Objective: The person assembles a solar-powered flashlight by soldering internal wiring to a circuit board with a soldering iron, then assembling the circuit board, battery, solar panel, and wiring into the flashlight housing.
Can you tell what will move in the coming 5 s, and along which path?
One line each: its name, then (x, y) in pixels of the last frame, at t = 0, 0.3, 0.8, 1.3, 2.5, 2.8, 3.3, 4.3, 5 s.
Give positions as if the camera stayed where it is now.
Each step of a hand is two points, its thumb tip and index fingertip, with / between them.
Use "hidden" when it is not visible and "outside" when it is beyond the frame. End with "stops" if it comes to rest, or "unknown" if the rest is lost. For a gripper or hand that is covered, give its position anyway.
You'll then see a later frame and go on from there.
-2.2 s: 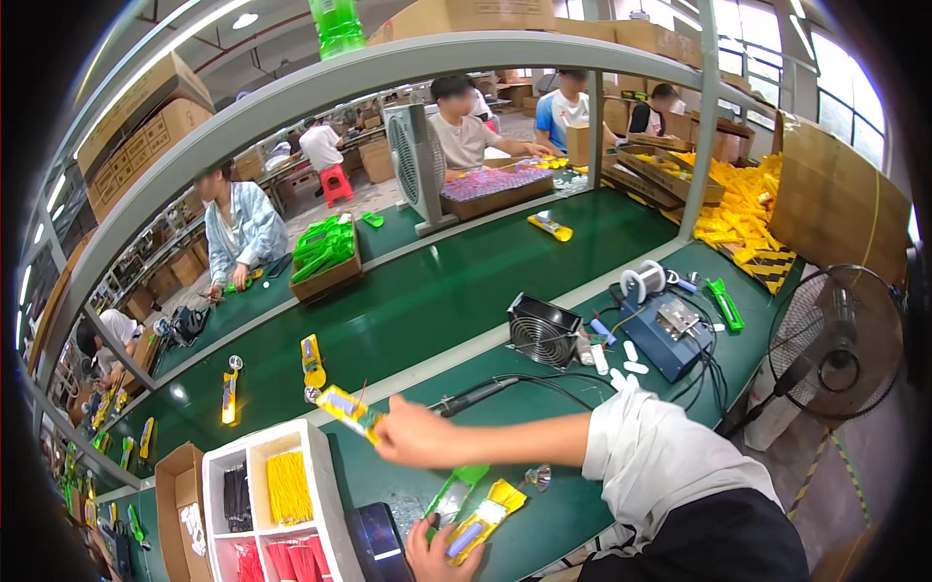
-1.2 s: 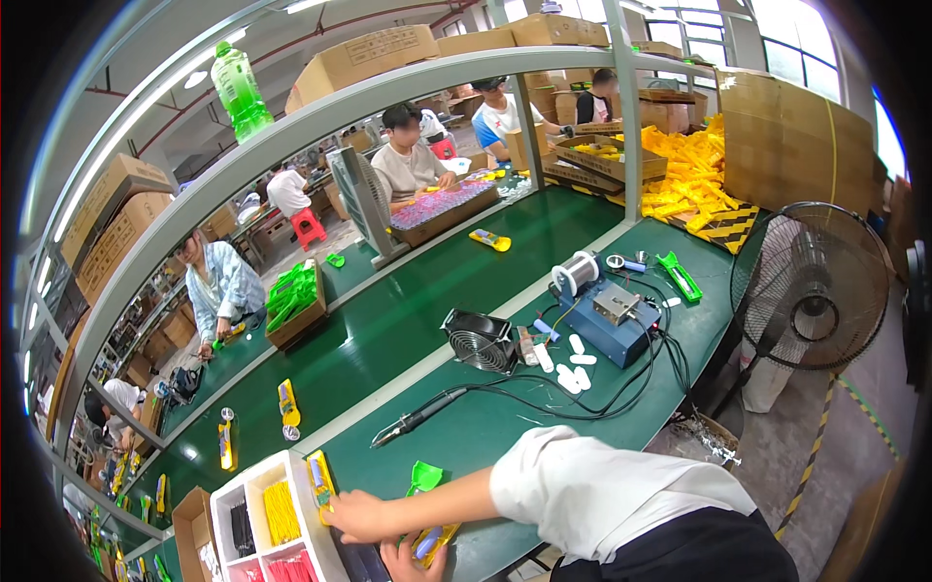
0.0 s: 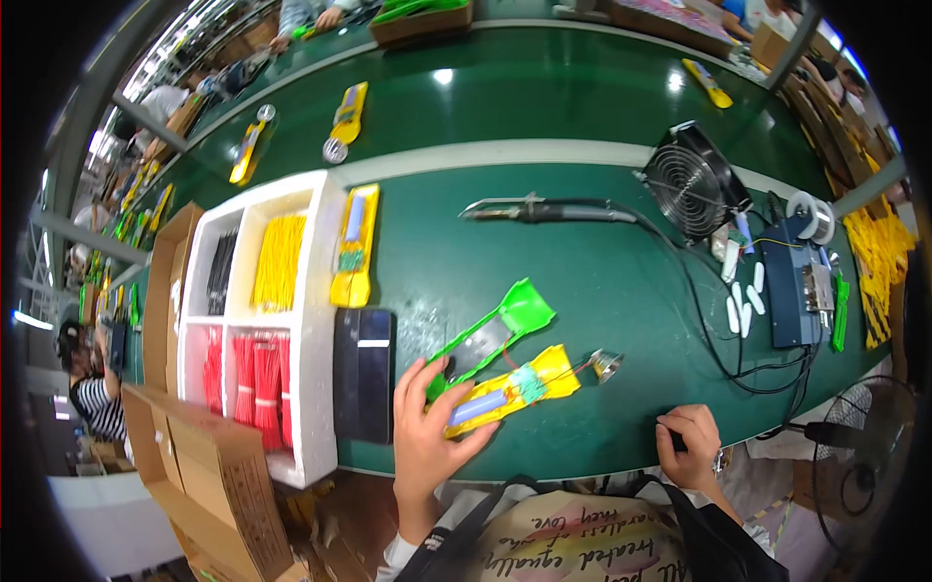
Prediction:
yellow flashlight housing half with battery and circuit board: (508, 393) (486, 406) hidden hidden hidden hidden hidden hidden (467, 401)
left hand: (484, 425)/(465, 391) (458, 436)/(441, 409) (433, 438)/(408, 396) (440, 449)/(386, 418) (459, 439)/(422, 412) (467, 431)/(429, 406) (453, 438)/(411, 407) (429, 446)/(381, 420) (461, 435)/(396, 414)
right hand: (659, 425)/(664, 420) (627, 440)/(635, 435) (681, 425)/(685, 400) (782, 141)/(789, 121) (770, 95)/(777, 86) (759, 83)/(766, 71) (758, 73)/(767, 71) (757, 47)/(751, 49) (707, 134)/(722, 150)

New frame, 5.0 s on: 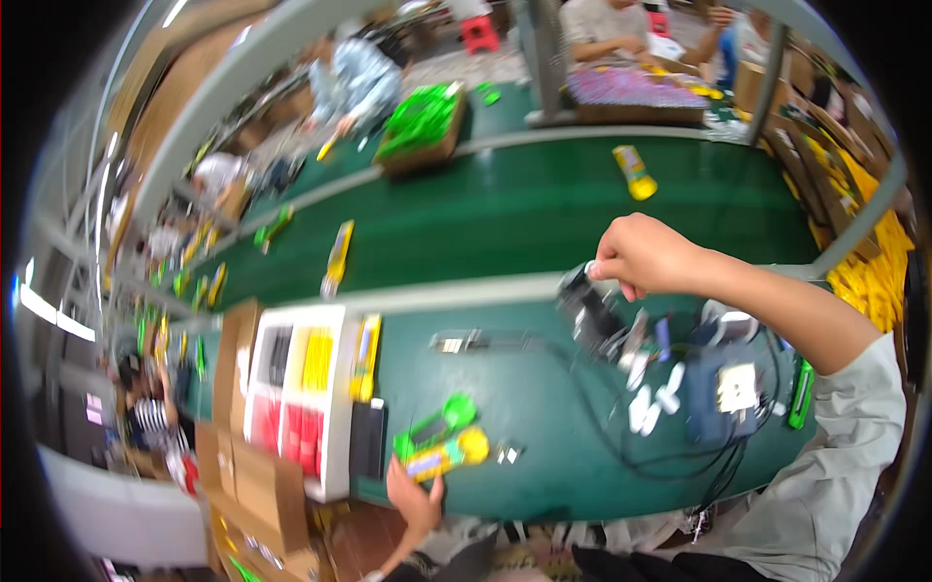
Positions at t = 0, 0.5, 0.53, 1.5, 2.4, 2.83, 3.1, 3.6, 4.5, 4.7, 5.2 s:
yellow flashlight housing half with battery and circuit board: (444, 455) (447, 441) (447, 441) (439, 455) (439, 455) (452, 449) (452, 446) (452, 446) (450, 482) stops
small white plastic switch panel: (590, 268) (444, 447) (453, 441) (485, 476) (484, 482) (490, 466) (481, 466) (473, 464) (476, 510) (538, 452) (513, 452)
left hand: (438, 478)/(394, 457) (444, 449)/(393, 441) (444, 448)/(394, 441) (482, 483)/(479, 469) (475, 490)/(472, 477) (468, 464)/(460, 439) (465, 462)/(461, 442) (465, 466)/(460, 450) (449, 502)/(448, 490) (446, 509)/(434, 494) (461, 500)/(458, 490)
right hand: (592, 279)/(616, 284) (444, 454)/(466, 451) (454, 450)/(474, 447) (508, 482)/(487, 457) (496, 488)/(499, 478) (513, 469)/(506, 462) (503, 464)/(499, 458) (493, 468)/(485, 461) (497, 513)/(497, 507) (552, 448)/(551, 442) (482, 484)/(475, 474)

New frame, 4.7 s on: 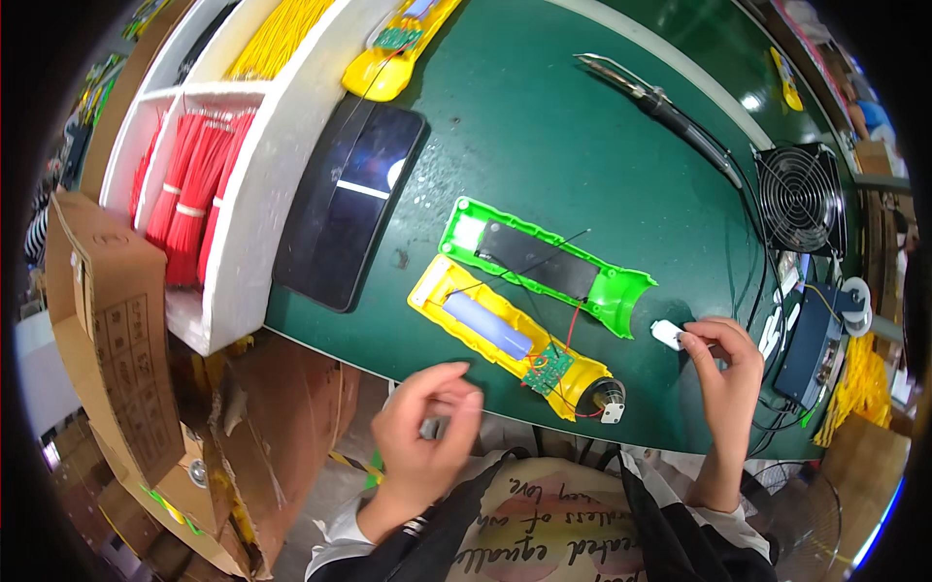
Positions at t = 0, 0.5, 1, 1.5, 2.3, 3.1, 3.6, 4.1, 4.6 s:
yellow flashlight housing half with battery and circuit board: (508, 339) (511, 333) (504, 333) (503, 333) (503, 338) (503, 337) (505, 339) (497, 347) (528, 305)
left hand: (477, 397)/(460, 362) (525, 388)/(525, 368) (523, 387)/(523, 378) (527, 394)/(527, 376) unknown
right hand: (687, 337)/(691, 327) (575, 365)/(580, 346) (566, 366)/(575, 348) (564, 367)/(575, 345) (566, 365)/(577, 348) (572, 370)/(578, 349) (569, 373)/(575, 348) (674, 354)/(681, 354) (673, 345)/(681, 334)

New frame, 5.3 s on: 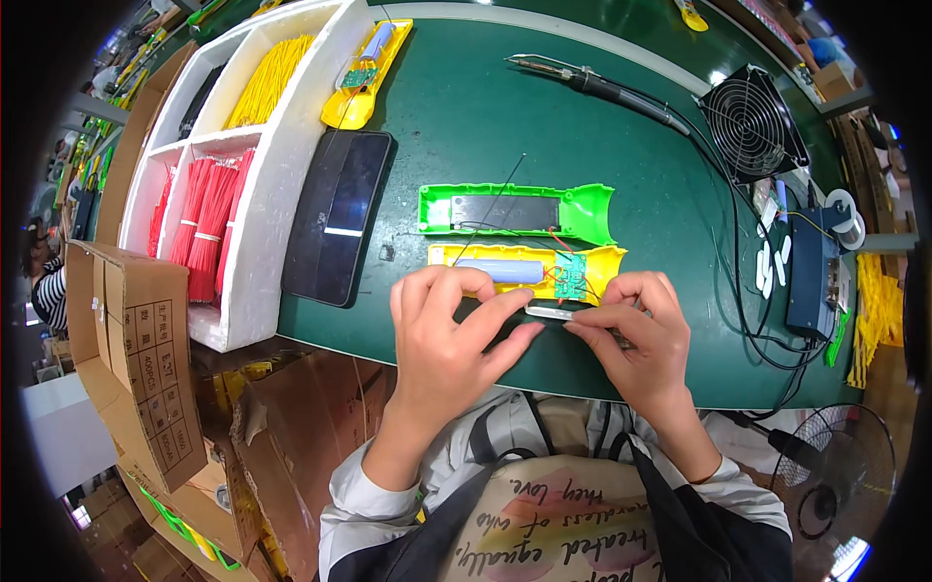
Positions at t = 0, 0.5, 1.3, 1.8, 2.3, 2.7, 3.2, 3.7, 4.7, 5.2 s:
small white plastic switch panel: (550, 311) (554, 308) (555, 309) (558, 310) (564, 287) (562, 301) (551, 321) (547, 315) (561, 294) (562, 294)
left hand: (522, 326)/(519, 295) (524, 320)/(517, 303) (522, 321)/(516, 297) (526, 327)/(517, 303) (529, 304)/(520, 284) (524, 308)/(517, 289) (509, 331)/(517, 309) (514, 328)/(516, 305) (524, 309)/(525, 287) (526, 308)/(525, 287)
right hand: (578, 330)/(586, 319) (578, 326)/(590, 312) (587, 325)/(601, 306) (592, 325)/(601, 308) (585, 303)/(610, 285) (582, 315)/(612, 289) (576, 297)/(588, 272) (578, 294)/(585, 274) (592, 310)/(604, 292) (593, 310)/(603, 292)

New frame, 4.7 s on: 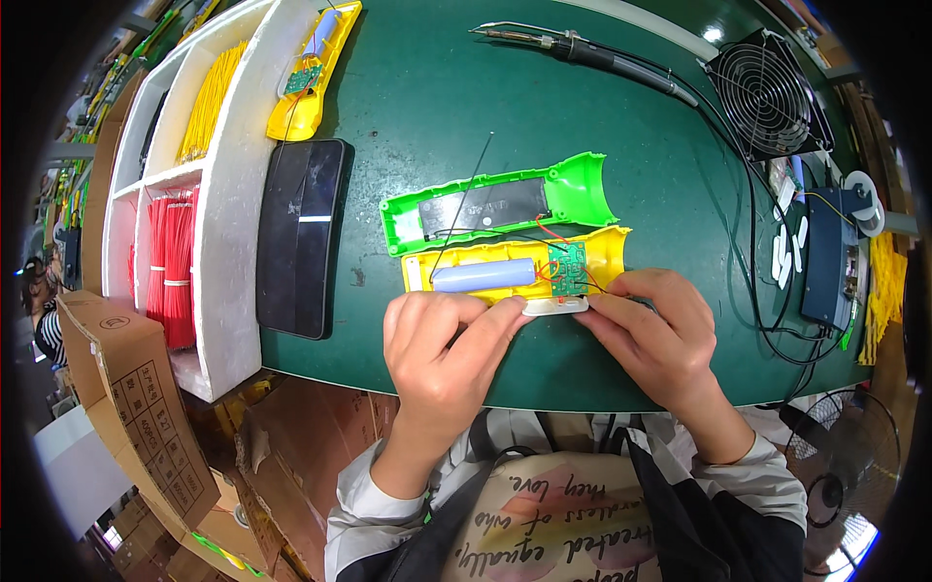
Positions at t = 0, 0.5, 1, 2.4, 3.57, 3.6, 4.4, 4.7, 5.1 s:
yellow flashlight housing half with battery and circuit board: (515, 269) (516, 270) (518, 269) (518, 261) (479, 321) (477, 322) (524, 390) (522, 394) (522, 398)
green flashlight housing half with solar panel: (497, 205) (497, 205) (497, 205) (497, 205) (497, 205) (497, 205) (556, 432) hidden hidden
small white plastic switch panel: (555, 306) (557, 306) (560, 302) (565, 291) hidden hidden (523, 363) (512, 369) (510, 376)
left hand: (515, 320)/(514, 300) (518, 319)/(514, 300) (524, 318)/(516, 298) (524, 307)/(524, 293) (490, 386)/(448, 331) (487, 388)/(447, 333) (513, 420)/(477, 413) (539, 412)/(496, 391) (540, 420)/(500, 405)
right hand: (592, 316)/(605, 300) (593, 316)/(603, 300) (598, 304)/(615, 293) (604, 298)/(607, 286) (532, 406)/(522, 370) (536, 401)/(522, 368) (565, 367)/(545, 344) (566, 375)/(518, 359) (571, 381)/(509, 372)

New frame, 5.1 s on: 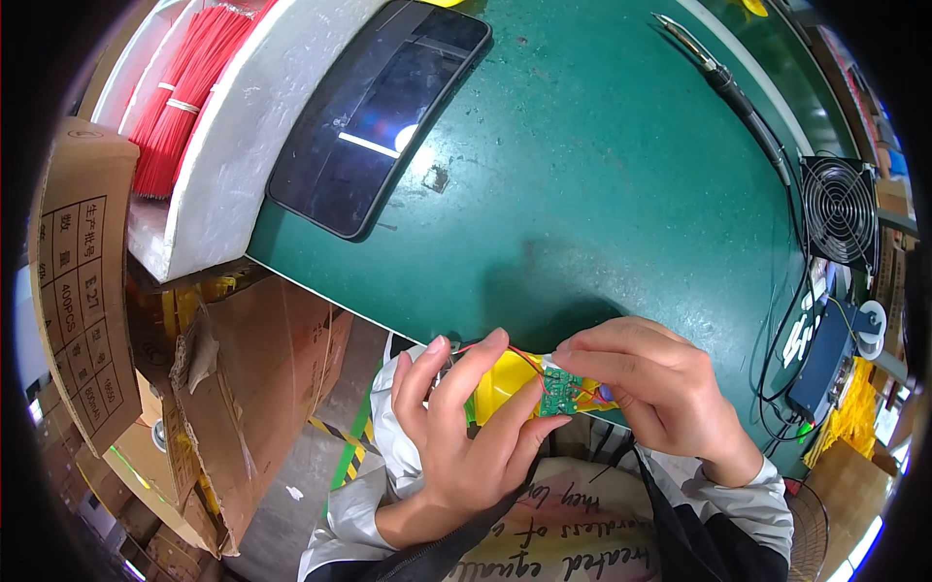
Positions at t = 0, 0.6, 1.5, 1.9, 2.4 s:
yellow flashlight housing half with battery and circuit board: (556, 388) (559, 393) (559, 438) (572, 482) (668, 251)
green flashlight housing half with solar panel: hidden hidden (473, 427) (461, 479) (616, 334)
small white plastic switch panel: (550, 361) (554, 366) (573, 440) (600, 468) (683, 222)
silver flashlight reflector with LED: hidden hidden (560, 362) (557, 405) hidden
left hand: (560, 417)/(526, 389) (562, 420)/(532, 392) (530, 450)/(528, 454) (546, 502)/(522, 496) (577, 307)/(555, 248)
right hand: (611, 385)/(568, 356) (614, 388)/(568, 360) (609, 440)/(618, 426) (620, 477)/(642, 464) (673, 305)/(717, 222)

